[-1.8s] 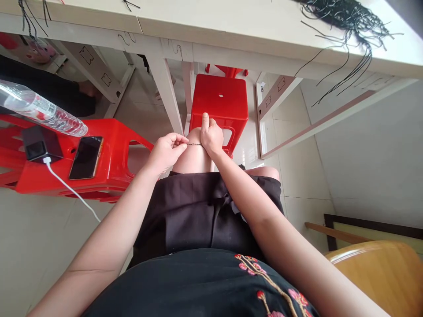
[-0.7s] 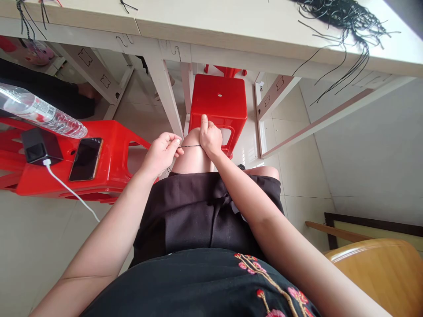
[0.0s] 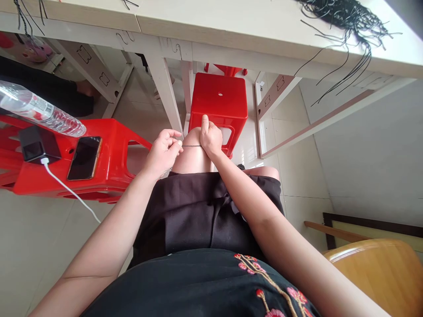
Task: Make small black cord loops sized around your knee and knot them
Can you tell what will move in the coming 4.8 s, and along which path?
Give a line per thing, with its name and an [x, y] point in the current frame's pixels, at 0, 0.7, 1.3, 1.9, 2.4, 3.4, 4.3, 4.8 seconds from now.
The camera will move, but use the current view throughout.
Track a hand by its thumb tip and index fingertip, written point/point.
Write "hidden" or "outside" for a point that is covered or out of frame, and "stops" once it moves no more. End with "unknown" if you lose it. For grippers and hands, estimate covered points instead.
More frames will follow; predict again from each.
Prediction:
black cord: [191, 145] [192, 146] [198, 145] [202, 149] [196, 148] [200, 149] [191, 156] [189, 157]
left hand: [181, 143]/[180, 137] [181, 146]/[182, 138] [199, 149]/[198, 145] [199, 147]/[200, 152] [193, 146]/[190, 151] [186, 152]/[183, 155] [186, 160]/[183, 165] [183, 160]/[180, 164]
right hand: [205, 115]/[199, 131] [206, 116]/[199, 131] [205, 116]/[200, 132] [206, 117]/[199, 130] [199, 154]/[201, 143] [214, 145]/[213, 146] [188, 182]/[193, 157] [184, 181]/[195, 154]

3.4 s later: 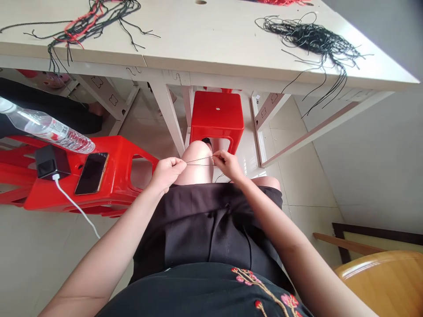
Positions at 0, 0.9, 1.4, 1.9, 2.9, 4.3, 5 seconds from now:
black cord: [200, 161] [191, 169] [189, 169] [191, 162] [193, 153] stops
left hand: [187, 165]/[184, 168] [187, 173]/[184, 177] [183, 173]/[181, 176] [188, 164]/[184, 166] [189, 158]/[182, 157] [189, 156]/[181, 155] [188, 153]/[184, 154]
right hand: [213, 157]/[213, 158] [189, 194]/[194, 169] [185, 193]/[195, 166] [194, 154]/[206, 142] [195, 129]/[202, 131] [191, 126]/[199, 133] [191, 127]/[202, 128]

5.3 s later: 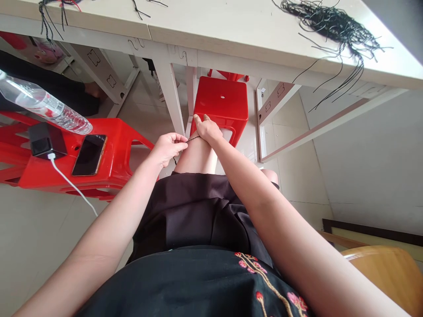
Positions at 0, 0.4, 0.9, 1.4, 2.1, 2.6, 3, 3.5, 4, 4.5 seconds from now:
black cord: [193, 138] [192, 138] [192, 139] [189, 140] [188, 144] [185, 145] [186, 144] [185, 145] [198, 139] [200, 136]
left hand: [188, 147]/[186, 142] [184, 141]/[183, 138] [185, 142]/[185, 137] [181, 149]/[181, 144] [180, 153]/[179, 149] [174, 153]/[172, 148] [179, 152]/[177, 151] [173, 149]/[172, 147] [200, 140]/[196, 135] [199, 139]/[195, 133]
right hand: [195, 113]/[205, 115] [195, 113]/[205, 116] [195, 113]/[203, 115] [194, 113]/[203, 117] [195, 114]/[202, 117] [195, 114]/[201, 118] [195, 115]/[202, 119] [195, 115]/[202, 119] [195, 115]/[200, 121] [198, 113]/[197, 123]

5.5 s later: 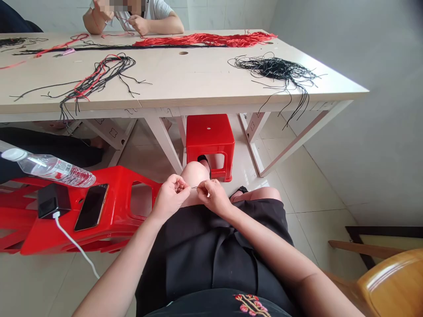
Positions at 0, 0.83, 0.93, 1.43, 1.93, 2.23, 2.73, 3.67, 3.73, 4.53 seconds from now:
black cord: [194, 188] [198, 198] [200, 197] [193, 197] [190, 197] [192, 194] [192, 193] stops
left hand: [191, 188]/[183, 186] [189, 199]/[180, 198] [190, 199]/[180, 198] [191, 197]/[180, 197] [191, 196]/[180, 195] [188, 196]/[179, 197] [186, 196]/[175, 196] [188, 194]/[180, 197] stops
right hand: [200, 190]/[198, 192] [242, 181]/[240, 183] [227, 191]/[224, 192] [197, 204]/[195, 201] [192, 203]/[192, 202] [191, 205]/[192, 206] [189, 206]/[190, 208] [192, 195]/[189, 189] [189, 195]/[188, 195] [190, 190]/[189, 194]

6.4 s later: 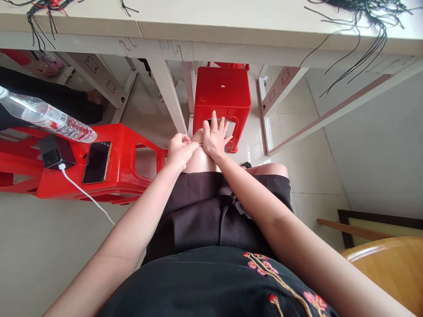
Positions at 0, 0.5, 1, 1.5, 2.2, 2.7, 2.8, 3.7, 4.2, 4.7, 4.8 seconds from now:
left hand: [196, 147]/[187, 142] [196, 143]/[188, 137] [196, 141]/[188, 136] [197, 141]/[190, 137] [196, 142]/[189, 137] [199, 142]/[193, 137] [199, 143]/[194, 138] [195, 143]/[195, 135] [195, 145]/[194, 139] [188, 146]/[189, 143] [184, 152]/[185, 145]
right hand: [204, 122]/[213, 113] [205, 113]/[214, 110] [204, 107]/[215, 105] [202, 109]/[212, 108] [202, 109]/[209, 109] [203, 110]/[213, 108] [204, 110]/[213, 108] [205, 111]/[213, 109] [206, 112]/[212, 112] [207, 113]/[210, 116] [207, 113]/[210, 116]

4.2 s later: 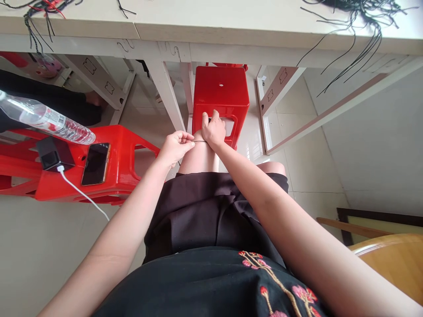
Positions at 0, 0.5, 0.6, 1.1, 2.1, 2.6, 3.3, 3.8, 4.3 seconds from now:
black cord: [199, 141] [196, 145] [194, 146] [190, 148] [187, 148] [186, 147] [207, 142] [196, 121] [199, 46]
left hand: [194, 146]/[193, 140] [188, 147]/[188, 144] [184, 153]/[185, 146] [177, 154]/[176, 147] [169, 151]/[170, 147] [172, 141]/[172, 141] [205, 145]/[209, 138] [200, 130]/[192, 121] [199, 39]/[185, 36]
right hand: [205, 112]/[211, 112] [206, 113]/[210, 116] [206, 114]/[209, 116] [207, 114]/[209, 120] stops

